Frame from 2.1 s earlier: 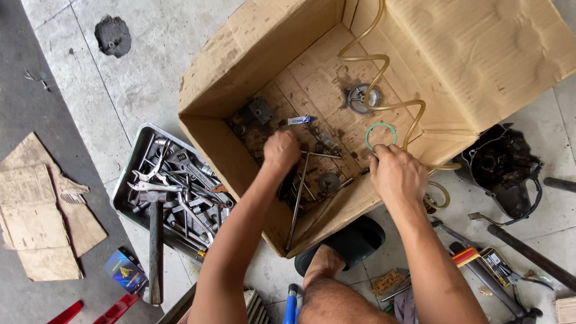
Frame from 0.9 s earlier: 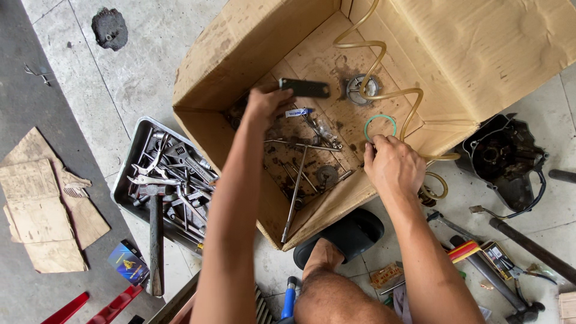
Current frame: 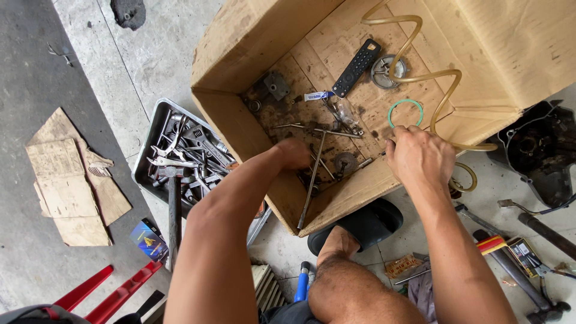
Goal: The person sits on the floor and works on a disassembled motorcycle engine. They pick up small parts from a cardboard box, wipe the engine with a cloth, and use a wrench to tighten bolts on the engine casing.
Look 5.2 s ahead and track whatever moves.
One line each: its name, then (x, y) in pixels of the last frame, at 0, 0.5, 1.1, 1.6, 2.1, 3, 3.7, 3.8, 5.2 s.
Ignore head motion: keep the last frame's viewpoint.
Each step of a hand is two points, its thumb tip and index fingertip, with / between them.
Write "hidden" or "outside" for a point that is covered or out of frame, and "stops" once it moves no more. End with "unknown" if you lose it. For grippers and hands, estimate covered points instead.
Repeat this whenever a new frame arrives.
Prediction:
handful of small nuts and bolts: hidden hidden hidden hidden hidden (338, 126) (394, 122) (395, 125) hidden
left hand: (301, 160)/(298, 164) (302, 164)/(297, 167) (300, 164)/(295, 168) (302, 163)/(297, 167) (304, 168)/(301, 173) (352, 141)/(350, 136) (394, 131)/(397, 114) (397, 135)/(399, 117) (325, 151)/(322, 157)
right hand: (393, 146)/(397, 141) (393, 146)/(397, 140) (394, 146)/(396, 139) (394, 144)/(399, 141) (394, 146)/(398, 141) (378, 150)/(380, 135) (399, 131)/(399, 123) (400, 131)/(400, 125) (392, 129)/(389, 125)

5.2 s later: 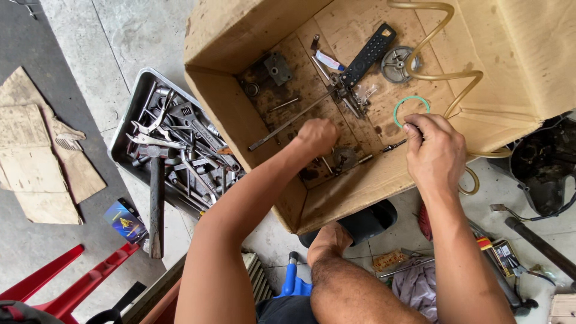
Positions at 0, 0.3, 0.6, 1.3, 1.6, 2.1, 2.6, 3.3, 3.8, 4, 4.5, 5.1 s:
T-handle socket wrench: (295, 118) (295, 118) (289, 121) (378, 169) stops
grey metal block part: (277, 68) (277, 68) (277, 68) (277, 68) (282, 67) (291, 67) stops
handful of small nuts and bolts: hidden hidden hidden hidden hidden hidden hidden (394, 121) (412, 133) (493, 189) outside outside
left hand: (325, 138)/(321, 144) (332, 151)/(329, 146) (338, 127)/(345, 117) (293, 110)/(289, 96) (289, 104)/(285, 99) (342, 108)/(346, 108) (362, 113)/(354, 107) (390, 101)/(412, 106) (408, 114)/(410, 114) (501, 194)/(510, 183) outside outside
right hand: (407, 123)/(405, 119) (399, 134)/(394, 131) (401, 136)/(395, 134) (403, 138)/(397, 135) (407, 138)/(401, 136) (407, 139)/(401, 134) (413, 127)/(408, 127) (409, 132)/(401, 119) (438, 135)/(445, 127) (495, 191)/(523, 181) (478, 295)/(488, 289) outside

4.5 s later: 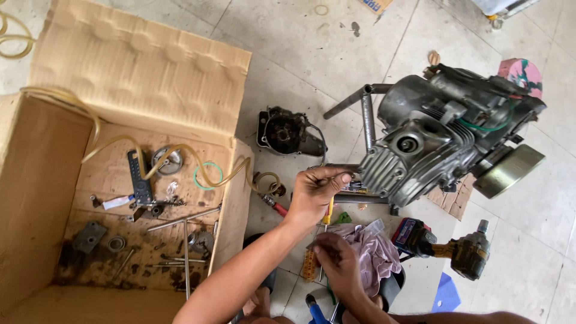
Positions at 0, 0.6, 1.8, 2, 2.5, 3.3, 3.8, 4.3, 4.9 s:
handful of small nuts and bolts: (328, 177) (334, 172) (335, 154) (352, 153) (345, 156) (355, 162) (352, 158) (350, 152) (345, 148)
left hand: (348, 178)/(352, 170) (356, 172)/(355, 166) (335, 155)/(342, 143) (341, 164)/(347, 146) (342, 158)/(334, 129) (367, 155)/(355, 140) (363, 152)/(364, 147) (359, 146)/(360, 140) (355, 144)/(359, 139)
right hand: (316, 249)/(316, 240) (353, 243)/(349, 233) (388, 175)/(383, 170) (383, 168)/(373, 159) (405, 182)/(396, 176) (377, 214)/(377, 206) (366, 195)/(368, 191) (366, 193)/(367, 192) (374, 205)/(378, 205)

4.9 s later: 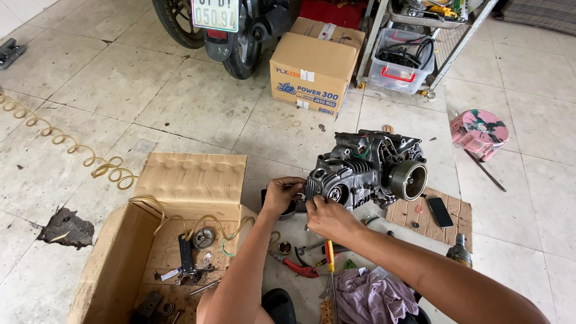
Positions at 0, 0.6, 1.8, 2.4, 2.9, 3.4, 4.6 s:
left hand: (301, 184)/(305, 181) (305, 183)/(305, 180) (168, 286)/(167, 278) outside outside outside (195, 311)/(197, 310)
right hand: (314, 213)/(320, 215) (314, 212)/(319, 213) (264, 267)/(262, 264) (219, 274)/(224, 268) (217, 270)/(220, 266) stops

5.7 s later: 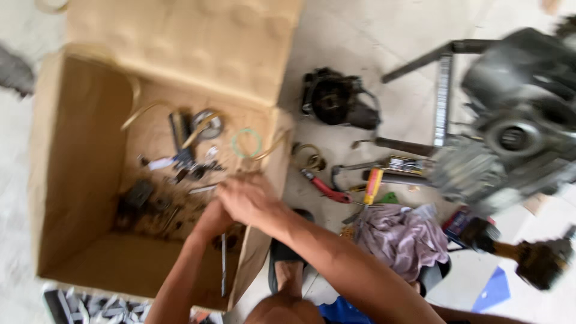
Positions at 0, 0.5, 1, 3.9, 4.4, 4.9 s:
black smartphone: hidden hidden outside (489, 300) hidden hidden
motorcycle engine: (513, 121) (513, 121) (513, 121) (513, 121) (513, 121) (511, 141)
handful of small nuts and bolts: hidden (246, 228) (467, 134) hidden (478, 108) (489, 69)
left hand: (236, 221)/(231, 211) (231, 218)/(242, 212) (482, 105)/(457, 140) unknown
right hand: (227, 201)/(224, 196) (459, 190)/(454, 186) outside (480, 296)/(502, 312) outside outside

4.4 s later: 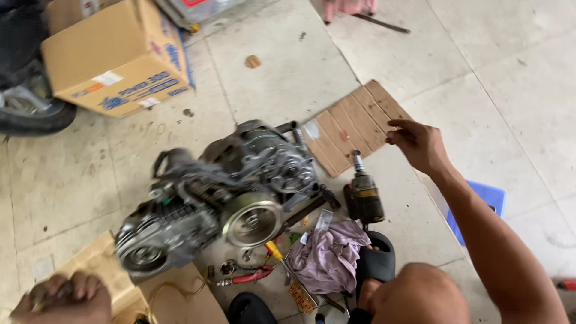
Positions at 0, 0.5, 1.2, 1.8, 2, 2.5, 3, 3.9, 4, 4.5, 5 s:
handful of small nuts and bolts: (65, 293) (58, 279) (71, 301) (96, 284) (103, 277) (131, 261) (124, 269) (118, 274) stops
left hand: (26, 288)/(48, 299) (37, 279)/(53, 283) (58, 302)/(86, 293) (102, 282)/(99, 271) (105, 271)/(107, 264) (136, 261)/(137, 251) (129, 267)/(132, 256) (132, 272)/(126, 260) (129, 272)/(126, 261) (116, 271)/(130, 266) (118, 272)/(136, 277)
right hand: (390, 138)/(388, 126) (276, 161)/(263, 152) (81, 318)/(62, 292) (103, 271)/(97, 268) (99, 272)/(95, 271) (102, 266)/(104, 260) (104, 260)/(110, 253) (99, 269)/(103, 257) (96, 265)/(108, 258) (103, 262)/(110, 253) (108, 264)/(109, 257)

